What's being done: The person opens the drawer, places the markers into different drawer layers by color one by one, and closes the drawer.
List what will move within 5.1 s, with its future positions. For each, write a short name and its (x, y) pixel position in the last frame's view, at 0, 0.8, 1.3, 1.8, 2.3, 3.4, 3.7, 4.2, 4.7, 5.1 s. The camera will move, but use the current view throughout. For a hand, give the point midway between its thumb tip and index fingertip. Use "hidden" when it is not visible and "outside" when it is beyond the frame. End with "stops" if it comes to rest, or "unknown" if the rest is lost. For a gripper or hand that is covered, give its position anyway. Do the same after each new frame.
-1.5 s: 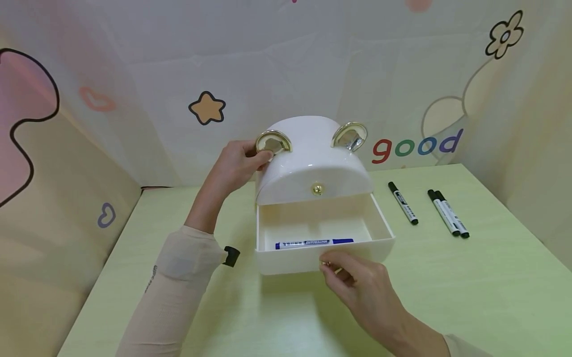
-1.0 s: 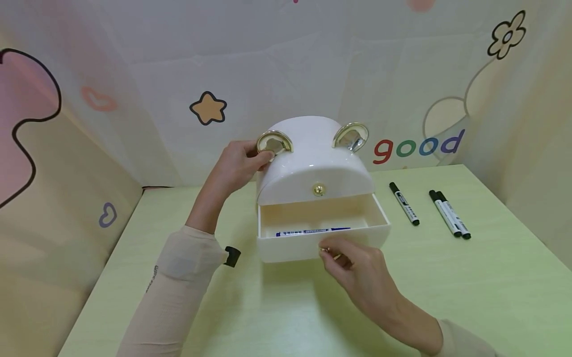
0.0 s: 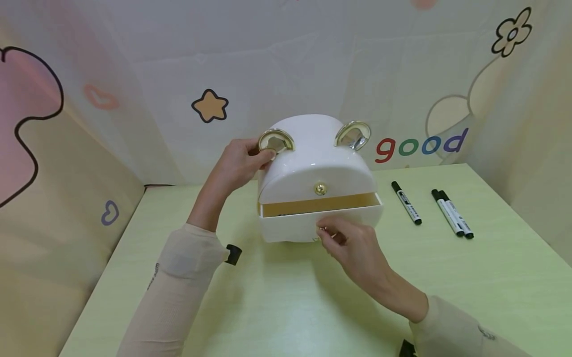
right hand: (319, 229) (317, 217) (316, 215) (316, 216) (317, 216) (317, 234) (314, 234) stops

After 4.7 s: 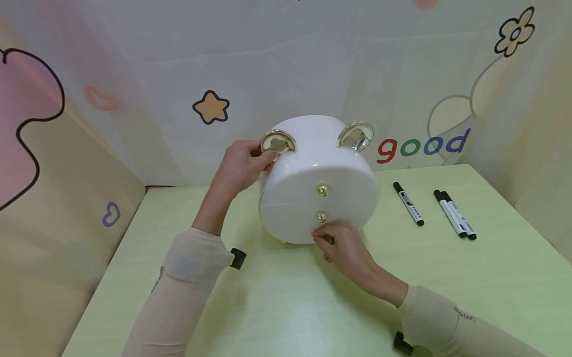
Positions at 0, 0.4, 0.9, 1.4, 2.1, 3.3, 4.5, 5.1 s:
white bottom drawer with gold knob: (316, 235) (315, 235) (317, 236) (320, 243) (325, 257) stops
right hand: (313, 235) (313, 237) (314, 239) (318, 255) (324, 281) (326, 294) (371, 262) (413, 233)

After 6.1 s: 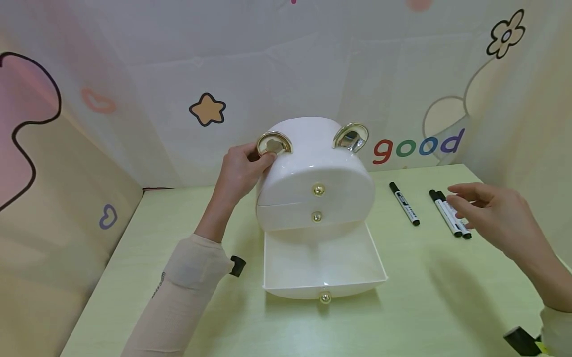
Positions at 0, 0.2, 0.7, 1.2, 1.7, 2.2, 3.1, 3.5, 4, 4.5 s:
right hand: (438, 194) (436, 191) (428, 189) (417, 190) (409, 192) (403, 196) (399, 201) (399, 202) (400, 201) (404, 198)

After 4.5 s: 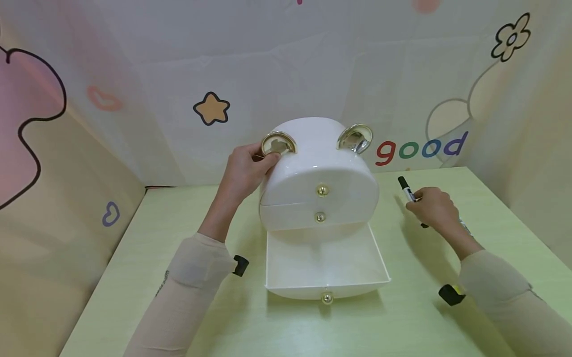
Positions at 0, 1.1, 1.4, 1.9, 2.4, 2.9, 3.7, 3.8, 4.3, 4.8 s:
black-capped white marker: (413, 202) (430, 192) (430, 194) (429, 211) (422, 235) (407, 253) (373, 257) (370, 257) (352, 250) (340, 250)
right hand: (406, 200) (421, 193) (421, 194) (419, 210) (411, 232) (395, 248) (365, 254) (361, 253) (346, 246) (335, 243)

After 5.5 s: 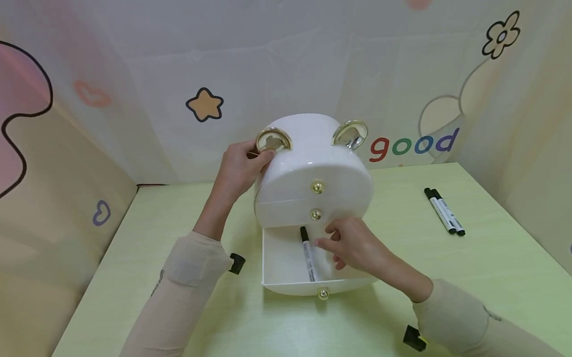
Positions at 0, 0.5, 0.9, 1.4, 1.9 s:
right hand: (320, 239) (329, 235) (350, 222) (391, 204) (422, 197)

